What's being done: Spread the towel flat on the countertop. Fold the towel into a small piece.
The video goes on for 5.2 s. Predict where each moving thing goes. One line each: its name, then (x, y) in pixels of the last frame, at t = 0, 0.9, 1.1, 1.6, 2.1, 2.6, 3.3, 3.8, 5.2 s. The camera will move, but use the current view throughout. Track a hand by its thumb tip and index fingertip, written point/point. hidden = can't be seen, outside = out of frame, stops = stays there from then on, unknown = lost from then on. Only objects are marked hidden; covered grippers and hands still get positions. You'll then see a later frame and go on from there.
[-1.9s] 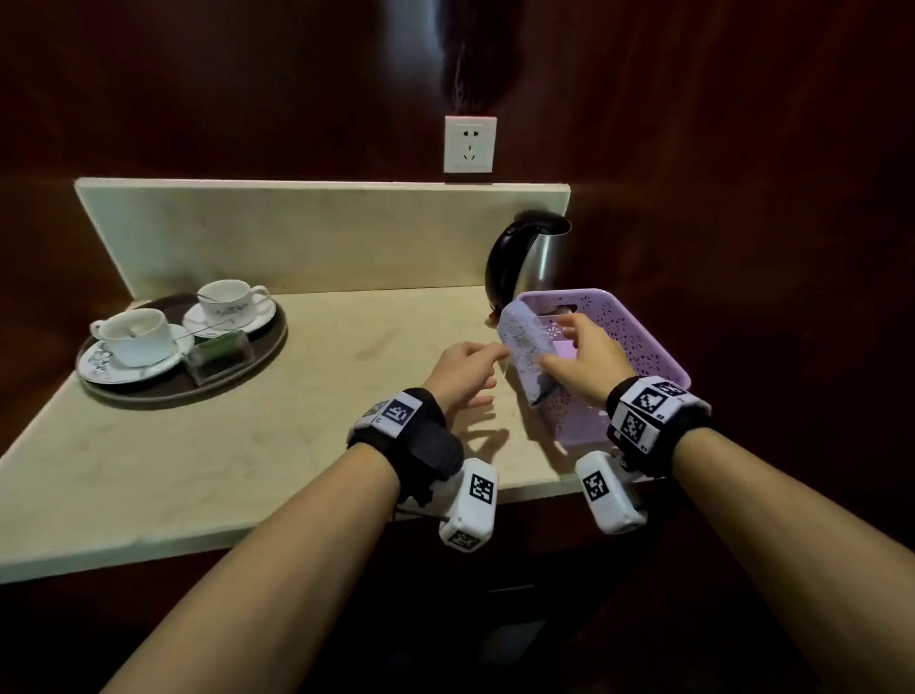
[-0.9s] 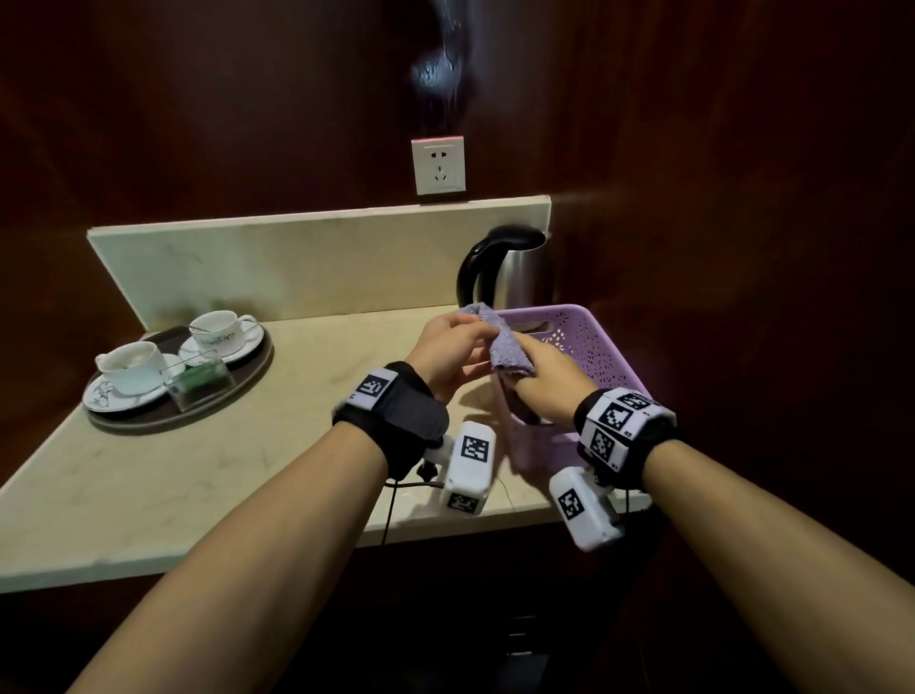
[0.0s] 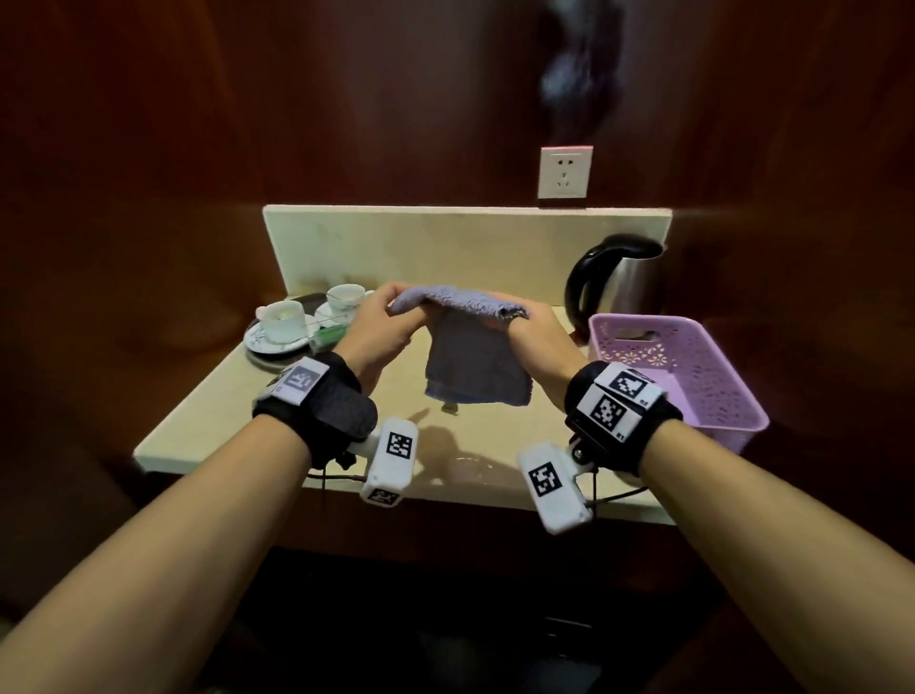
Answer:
purple towel: (472, 343) (231, 432) (225, 436) (212, 443) (218, 446) (214, 442) (204, 424) (218, 411) (236, 394)
left hand: (441, 304)/(430, 298) (196, 381)/(198, 374) (192, 385)/(193, 380) (174, 388)/(187, 383) (191, 404)/(198, 388) (208, 462)/(214, 415) (207, 437)/(212, 405) (219, 422)/(222, 393) (249, 410)/(241, 375)
right hand: (481, 312)/(458, 305) (269, 417)/(263, 398) (259, 421)/(259, 410) (236, 428)/(248, 411) (255, 427)/(260, 416) (258, 426)/(275, 399) (207, 443)/(209, 407) (216, 427)/(220, 396) (256, 404)/(266, 398)

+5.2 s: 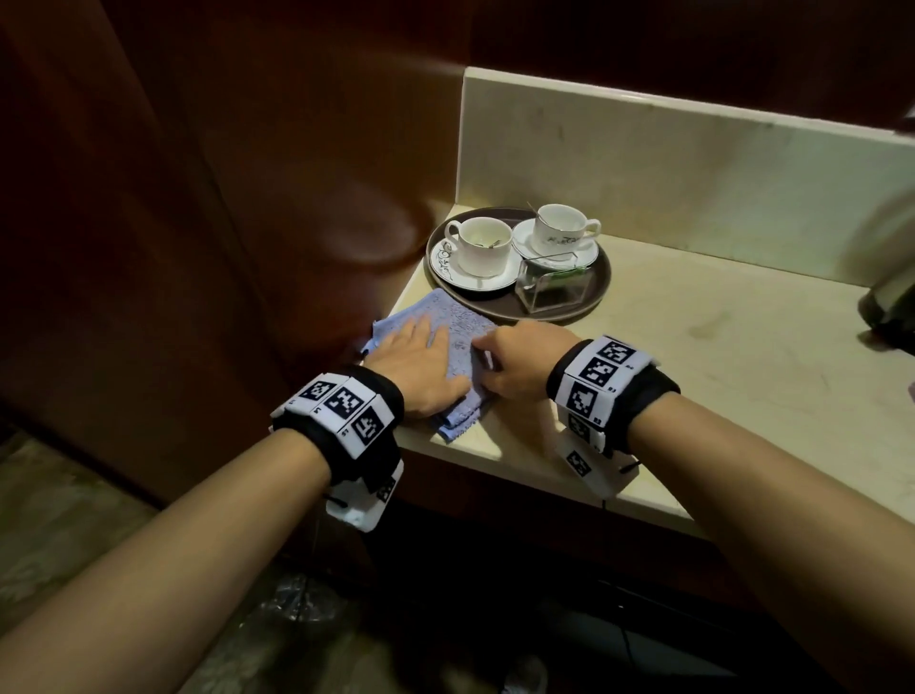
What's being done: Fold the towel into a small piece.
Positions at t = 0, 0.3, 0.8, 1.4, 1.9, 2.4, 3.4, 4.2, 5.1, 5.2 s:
purple towel: (446, 348) (442, 351) (458, 370) (477, 387) (497, 407) (525, 408) (589, 426) (609, 433) (683, 452) (688, 454)
left hand: (469, 375)/(442, 319) (481, 390)/(439, 327) (485, 416)/(460, 342) (488, 434)/(473, 358) (494, 431)/(507, 377) (512, 428)/(516, 376) (578, 439)/(574, 387) (609, 457)/(590, 394) (677, 469)/(669, 413) (679, 469)/(673, 414)
right hand: (481, 370)/(483, 360) (477, 375)/(454, 334) (495, 402)/(476, 364) (483, 454)/(480, 393) (554, 442)/(513, 417) (539, 511)/(523, 438) (633, 506)/(613, 462) (622, 519)/(610, 439) (714, 539)/(686, 461) (720, 539)/(690, 461)

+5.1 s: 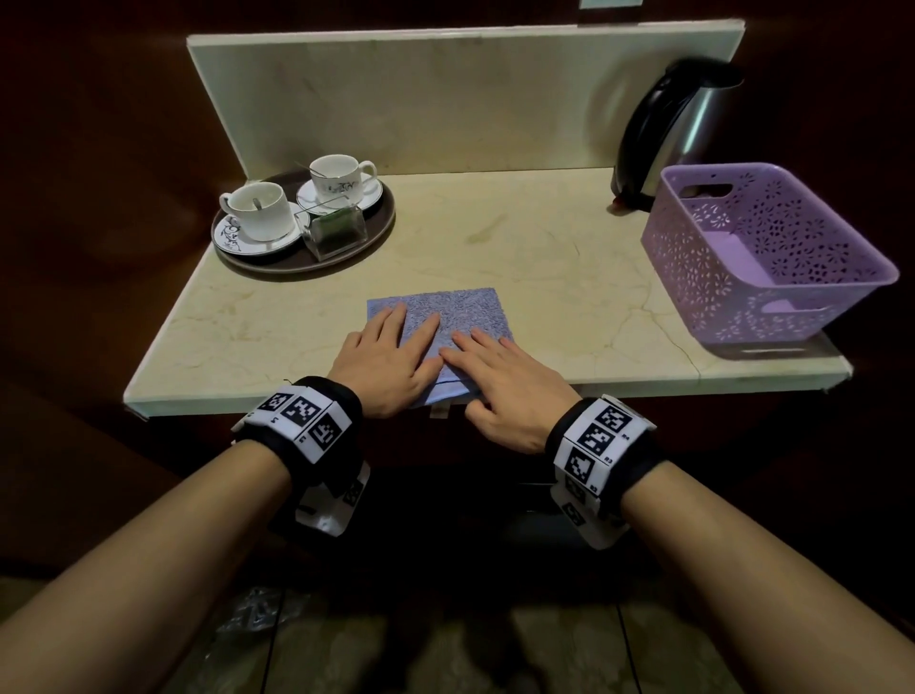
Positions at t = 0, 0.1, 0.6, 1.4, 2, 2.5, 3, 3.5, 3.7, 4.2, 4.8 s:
purple towel: (440, 336) (445, 337) (465, 339) (480, 337) (510, 342) (551, 340) (575, 340) (601, 342) (609, 341) (622, 327) (610, 320)
left hand: (438, 352)/(434, 310) (441, 352)/(437, 310) (462, 353)/(454, 310) (466, 358)/(483, 315) (494, 357)/(511, 312) (535, 361)/(558, 317) (569, 363)/(585, 318) (594, 372)/(611, 319) (609, 371)/(620, 319) (635, 368)/(624, 318) (595, 352)/(596, 305)
right hand: (470, 395)/(443, 343) (475, 394)/(447, 342) (501, 382)/(468, 344) (483, 361)/(486, 350) (528, 371)/(524, 349) (572, 365)/(560, 338) (604, 363)/(587, 332) (636, 357)/(614, 330) (643, 351)/(621, 329) (639, 354)/(626, 336) (618, 363)/(600, 311)

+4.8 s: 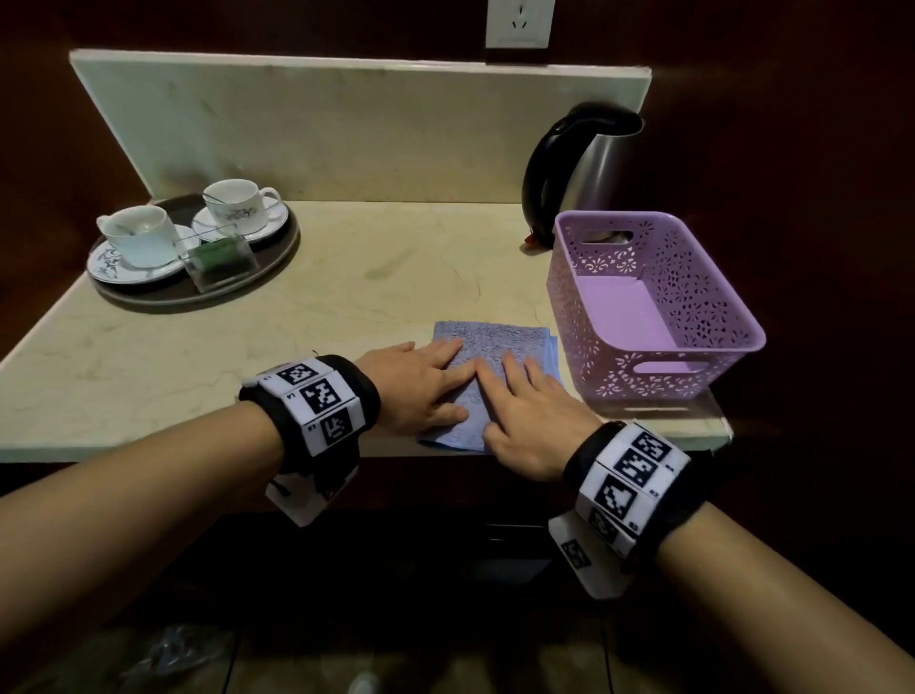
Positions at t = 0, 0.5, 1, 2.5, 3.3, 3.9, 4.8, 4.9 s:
purple towel: (489, 372) (484, 345) (485, 320) (466, 270) (465, 249) (464, 236) (452, 236) (449, 233)
left hand: (467, 407)/(480, 354) (469, 379)/(477, 331) (470, 350)/(473, 310) (458, 296)/(460, 260) (460, 267)/(460, 235) (459, 248)/(461, 222) (416, 222)/(422, 232) (407, 219)/(414, 232)
right hand: (491, 421)/(483, 361) (471, 393)/(484, 335) (463, 356)/(483, 308) (450, 296)/(466, 264) (465, 269)/(469, 239) (466, 256)/(467, 226) (451, 236)/(441, 209) (451, 236)/(435, 209)

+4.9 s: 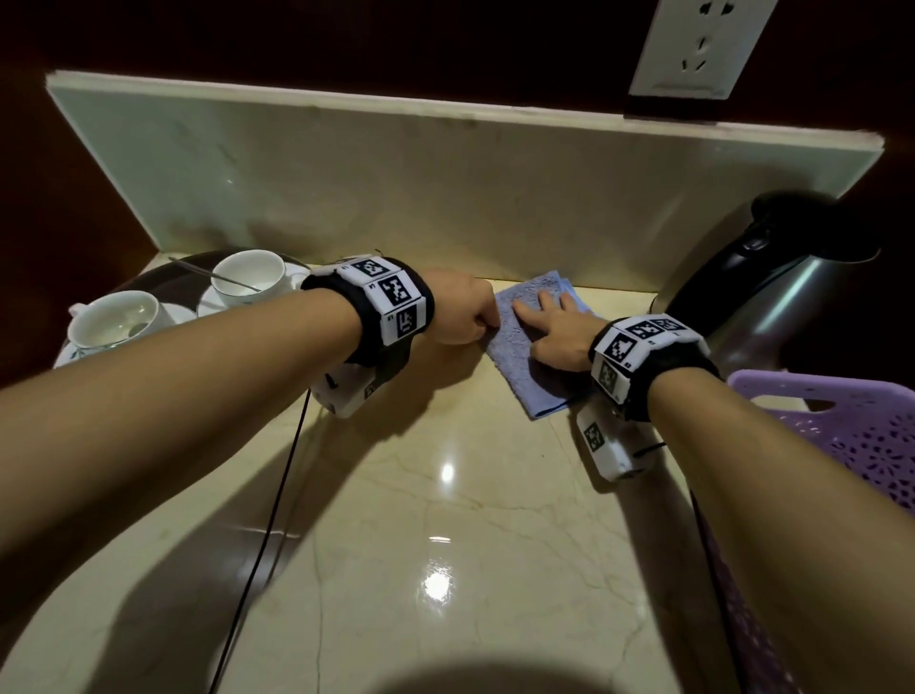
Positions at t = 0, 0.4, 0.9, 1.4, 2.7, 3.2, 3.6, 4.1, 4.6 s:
purple towel: (536, 342) (538, 344) (523, 336) (504, 339) (456, 388) (449, 411) (442, 432) (433, 461) (425, 484)
left hand: (482, 324)/(487, 334) (508, 317)/(516, 311) (494, 346)/(511, 308) (493, 340)/(496, 315) (438, 414)/(448, 351) (429, 442)/(439, 373) (420, 469)/(431, 394) (407, 503)/(420, 421) (395, 528)/(414, 443)
right hand: (539, 347)/(516, 299) (548, 376)/(525, 344) (549, 344)/(506, 310) (533, 358)/(503, 320) (498, 417)/(453, 360) (496, 438)/(449, 382) (486, 465)/(440, 403) (480, 493)/(430, 429) (470, 519)/(422, 449)

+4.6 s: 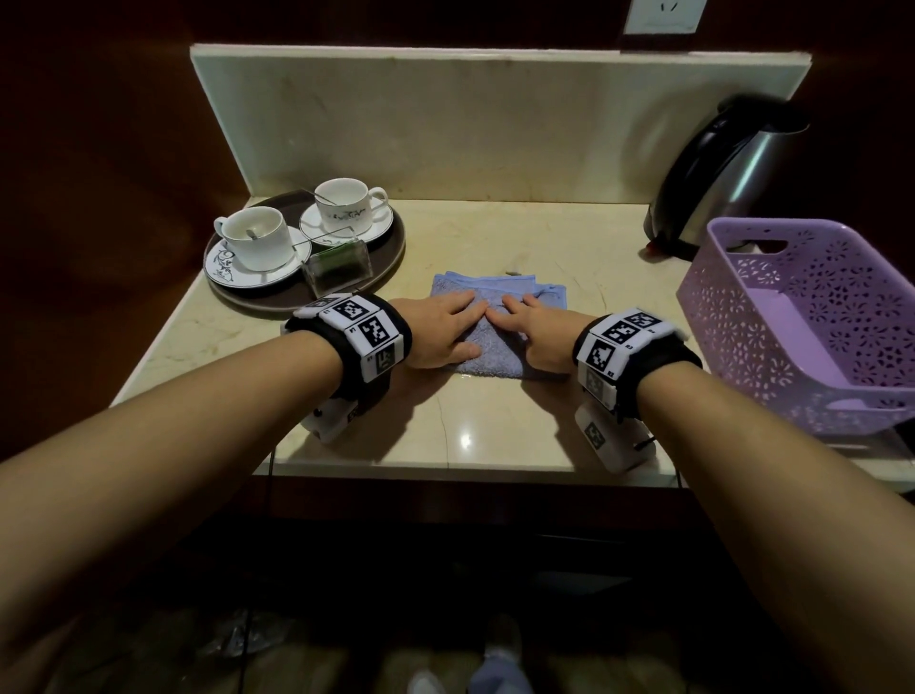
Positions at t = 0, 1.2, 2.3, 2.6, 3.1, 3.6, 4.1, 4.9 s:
purple towel: (493, 325) (483, 352) (434, 358) (433, 348) (428, 352) (410, 341) (420, 324) (432, 303)
left hand: (478, 347)/(482, 298) (468, 372)/(456, 357) (392, 365)/(423, 328) (419, 356)/(423, 335) (400, 370)/(412, 344) (407, 362)/(393, 342) (413, 351)/(420, 311) (430, 329)/(425, 273)
right hand: (529, 345)/(487, 307) (508, 369)/(494, 333) (473, 399)/(447, 344) (444, 395)/(426, 342) (447, 348)/(430, 318) (429, 376)/(412, 330) (427, 353)/(420, 303) (430, 329)/(422, 271)

